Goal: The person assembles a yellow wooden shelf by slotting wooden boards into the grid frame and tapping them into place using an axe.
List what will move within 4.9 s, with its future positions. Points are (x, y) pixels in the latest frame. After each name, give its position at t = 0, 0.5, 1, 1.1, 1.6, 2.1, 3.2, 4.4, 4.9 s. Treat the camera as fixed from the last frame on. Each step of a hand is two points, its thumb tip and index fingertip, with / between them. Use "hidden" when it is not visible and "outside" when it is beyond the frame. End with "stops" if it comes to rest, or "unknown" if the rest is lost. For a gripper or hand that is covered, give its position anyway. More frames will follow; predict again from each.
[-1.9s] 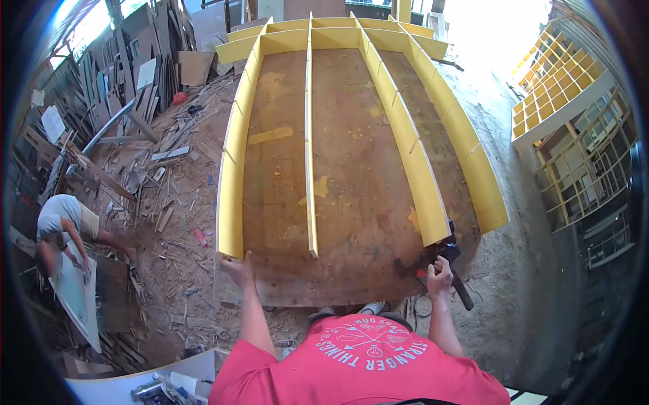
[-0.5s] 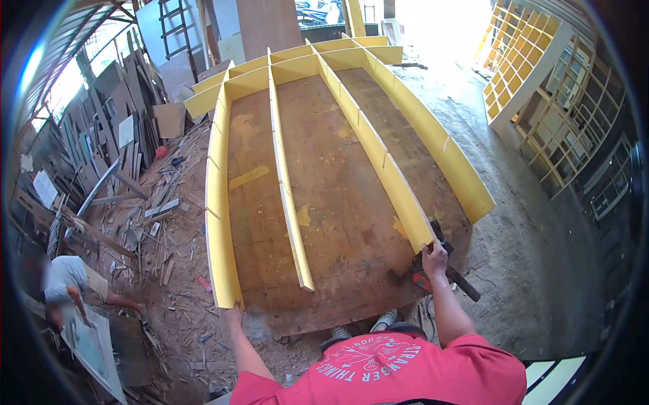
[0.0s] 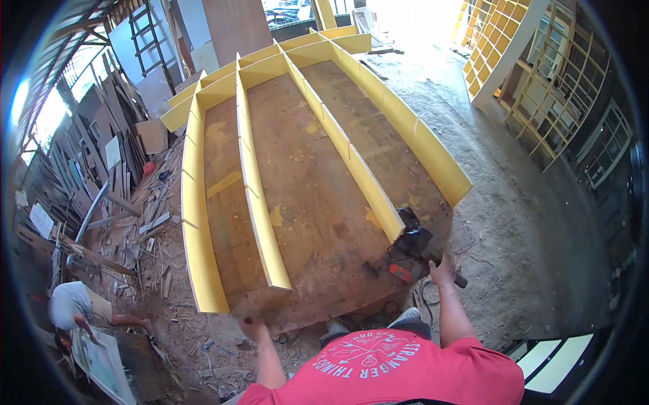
axe with dark head and handle: (446, 270) (446, 261) (490, 253) (499, 252) (539, 233) (532, 180) (453, 73) (393, 16) (377, 16)
left hand: (253, 315)/(248, 315) (424, 263)/(418, 255) (445, 244)/(435, 246) (461, 235)/(453, 238) (520, 236)/(515, 235) (504, 197)/(496, 196) (450, 58)/(448, 59) (377, 6)/(378, 8) (354, 21)/(354, 23)
right hand: (432, 261)/(445, 251) (449, 267)/(456, 257) (496, 267)/(495, 259) (506, 266)/(504, 258) (546, 244)/(545, 237) (538, 188)/(536, 185) (463, 75)/(461, 79) (388, 17)/(390, 18) (374, 16)/(375, 17)

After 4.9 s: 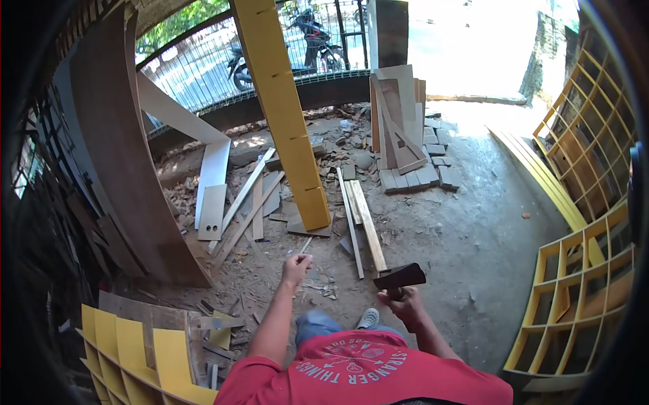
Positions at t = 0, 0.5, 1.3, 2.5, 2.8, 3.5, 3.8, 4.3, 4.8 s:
axe with dark head and handle: (396, 289) (353, 191) (307, 134) (266, 165) (260, 221) (290, 287) (312, 334) outside hidden
long yellow slotted board: (274, 76) (274, 76) (277, 62) (199, 167) (188, 248) (211, 325) (231, 356) outside hidden
left hand: (311, 255)/(310, 257) (280, 125)/(275, 127) (268, 76)/(248, 80) (213, 174)/(184, 189) (209, 253)/(185, 262) (250, 373)/(245, 365) outside unknown
right hand: (381, 296)/(385, 294) (341, 196)/(346, 197) (299, 142)/(303, 143) (262, 179)/(262, 177) (256, 235)/(261, 232) (291, 303)/(292, 299) (311, 350)/(311, 337) outside unknown

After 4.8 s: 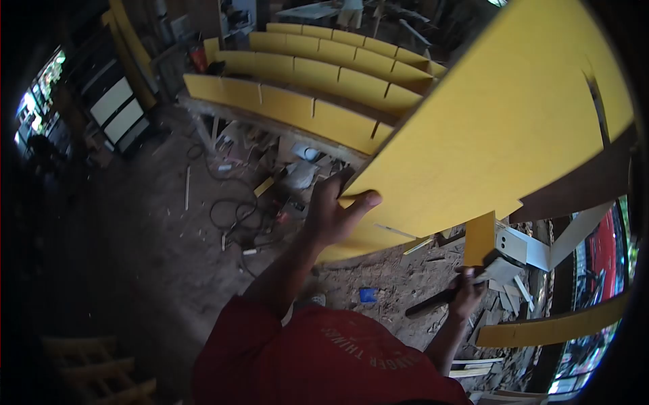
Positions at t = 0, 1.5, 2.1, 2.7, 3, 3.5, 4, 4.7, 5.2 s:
axe with dark head and handle: (472, 283) (465, 325) (524, 320) (552, 311) (558, 309) (560, 312) hidden hidden (374, 361)
long yellow slotted board: (416, 192) (466, 279) (483, 304) (496, 303) (487, 292) (465, 297) (399, 283) (353, 188) (368, 130)
left hand: (381, 194)/(367, 189) (458, 282)/(429, 264) (453, 289)/(420, 281) (451, 284)/(425, 279) (393, 259)/(382, 253) (343, 234)/(351, 237) (281, 230)/(289, 232) (316, 123)/(328, 118) (368, 91)/(376, 89)
right hand: (471, 267)/(465, 270) (471, 306)/(471, 304) (527, 326)/(511, 314) (537, 319)/(543, 306) (542, 307)/(549, 299) (552, 304)/(558, 296) (529, 304)/(534, 299) (471, 337)/(482, 336) (398, 387)/(406, 387)

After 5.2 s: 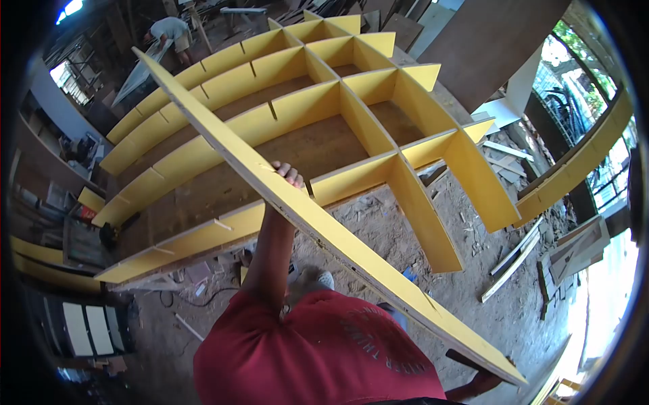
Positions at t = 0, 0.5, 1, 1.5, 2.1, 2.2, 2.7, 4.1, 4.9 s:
axe with dark head and handle: (477, 364) (428, 393) (415, 377) (421, 364) (432, 353) (429, 352) (424, 362) (393, 339) (381, 345)
long yellow slotted board: (309, 218) (320, 153) (302, 117) (290, 105) (286, 95) (286, 96) (281, 97) (288, 135) (289, 139)
left hand: (265, 171)/(274, 163) (282, 110)/(306, 117) (269, 85)/(297, 86) (262, 82)/(286, 83) (257, 70)/(281, 70) (257, 72)/(277, 70) (256, 74)/(278, 80) (287, 103)/(288, 103) (279, 103)/(278, 95)
right hand: (507, 369)/(511, 360) (468, 393)/(472, 390) (441, 381)/(443, 381) (443, 362)/(447, 371) (444, 352)/(452, 358) (443, 350)/(450, 357) (435, 355)/(444, 361) (410, 331)/(411, 325) (396, 341)/(401, 332)

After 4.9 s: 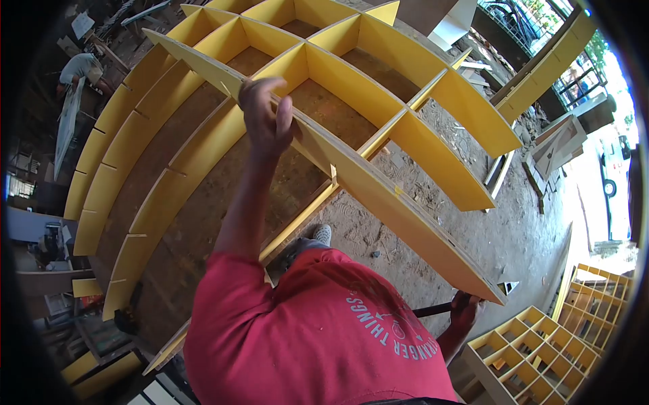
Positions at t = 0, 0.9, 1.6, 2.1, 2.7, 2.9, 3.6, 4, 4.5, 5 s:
axe with dark head and handle: (467, 303) (445, 291) (466, 321) (432, 307) (441, 268) (405, 229) (386, 187) (367, 187) (349, 193) (335, 197)
long yellow slotted board: (312, 142) (305, 157) (311, 158) (315, 159) (302, 147) (305, 147) (308, 150) stops
left hand: (288, 99)/(280, 88) (313, 212)/(307, 200) (324, 134)/(314, 141) (324, 133)/(314, 141) (311, 122)/(299, 128) (309, 123)/(299, 128) (310, 125)/(302, 128) (308, 127)/(304, 133) (308, 128)/(304, 130) (308, 130)/(300, 130)
right hand: (479, 295)/(476, 284) (448, 283)/(448, 276) (473, 307)/(473, 310) (426, 301)/(427, 304) (423, 277)/(424, 267) (389, 255)/(394, 246) (357, 221)/(373, 217) (352, 214)/(368, 216) (344, 221)/(359, 218) (337, 223)/(351, 217)

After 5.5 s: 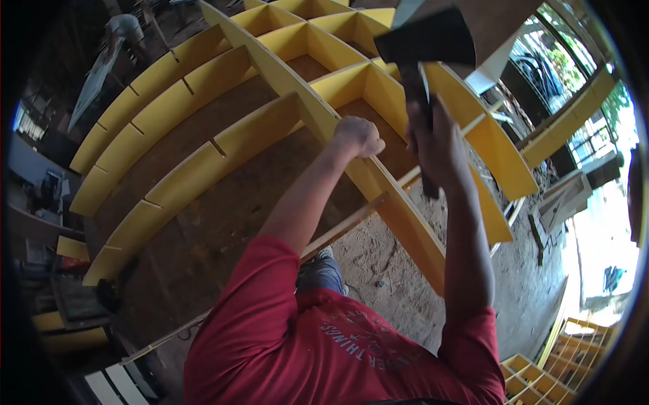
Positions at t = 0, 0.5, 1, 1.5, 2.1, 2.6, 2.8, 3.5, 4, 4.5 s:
axe with dark head and handle: (416, 89) (312, 74) (302, 62) (259, 29) (267, 25) (409, 79) (471, 124) (536, 310) (540, 303) (571, 242)
long yellow slotted board: (324, 124) (314, 117) (309, 108) (284, 82) (284, 82) (365, 171) stops
left hand: (376, 142)/(368, 143) (374, 144)/(364, 145) (374, 142)/(367, 144) (326, 95)/(310, 71) (326, 96)/(309, 68) (324, 97)/(308, 72) (324, 96)/(310, 71) (422, 193)/(395, 166) (450, 223)/(429, 215) (527, 141)/(513, 125)
right hand: (409, 106)/(413, 114) (317, 79)/(330, 80) (307, 69)/(320, 70) (262, 34)/(271, 34) (273, 28)/(280, 31) (404, 98)/(411, 93) (462, 142)/(469, 134) (524, 321)/(529, 314) (535, 314)/(536, 310) (567, 250)/(568, 246)

